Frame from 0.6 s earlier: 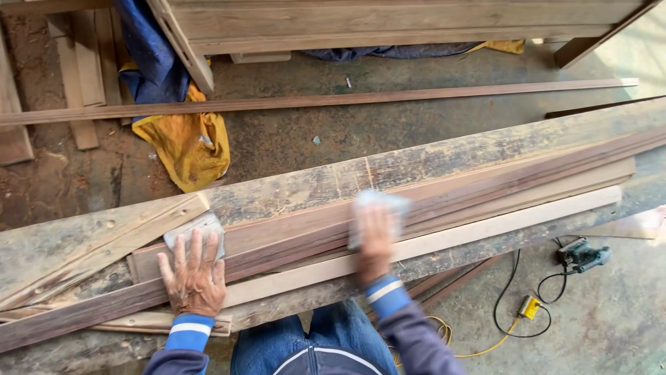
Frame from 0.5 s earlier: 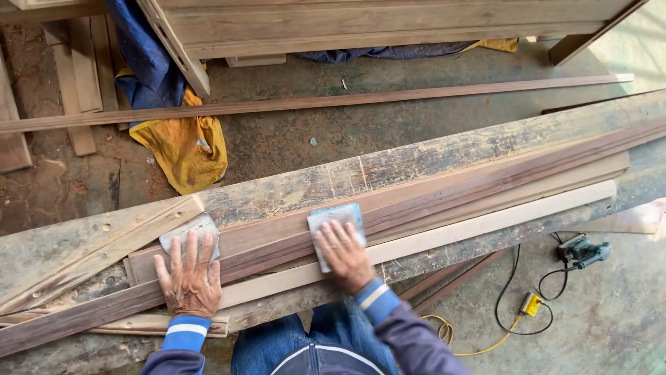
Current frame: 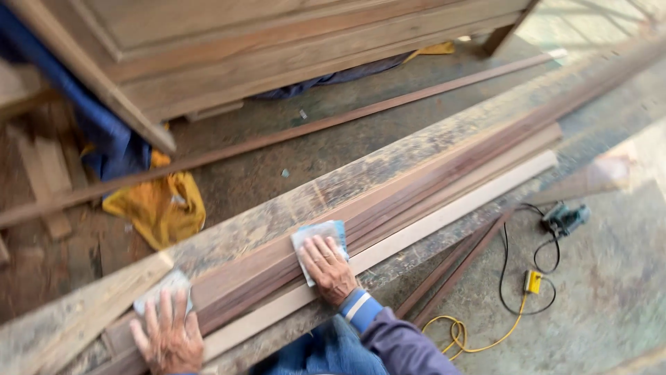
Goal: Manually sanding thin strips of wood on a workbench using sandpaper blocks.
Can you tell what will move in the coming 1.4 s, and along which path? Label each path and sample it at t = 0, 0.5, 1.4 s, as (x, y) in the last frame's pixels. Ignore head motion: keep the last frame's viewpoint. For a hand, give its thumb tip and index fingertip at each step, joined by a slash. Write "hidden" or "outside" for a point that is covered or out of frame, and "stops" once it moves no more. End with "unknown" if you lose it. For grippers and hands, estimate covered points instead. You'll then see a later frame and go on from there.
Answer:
blue-edged sandpaper block: (319, 248) (366, 210) (557, 104)
gray-white sandpaper block: (164, 298) (228, 265) (335, 211)
right hand: (316, 263)/(305, 246) (363, 221)/(358, 201) (520, 123)/(522, 107)

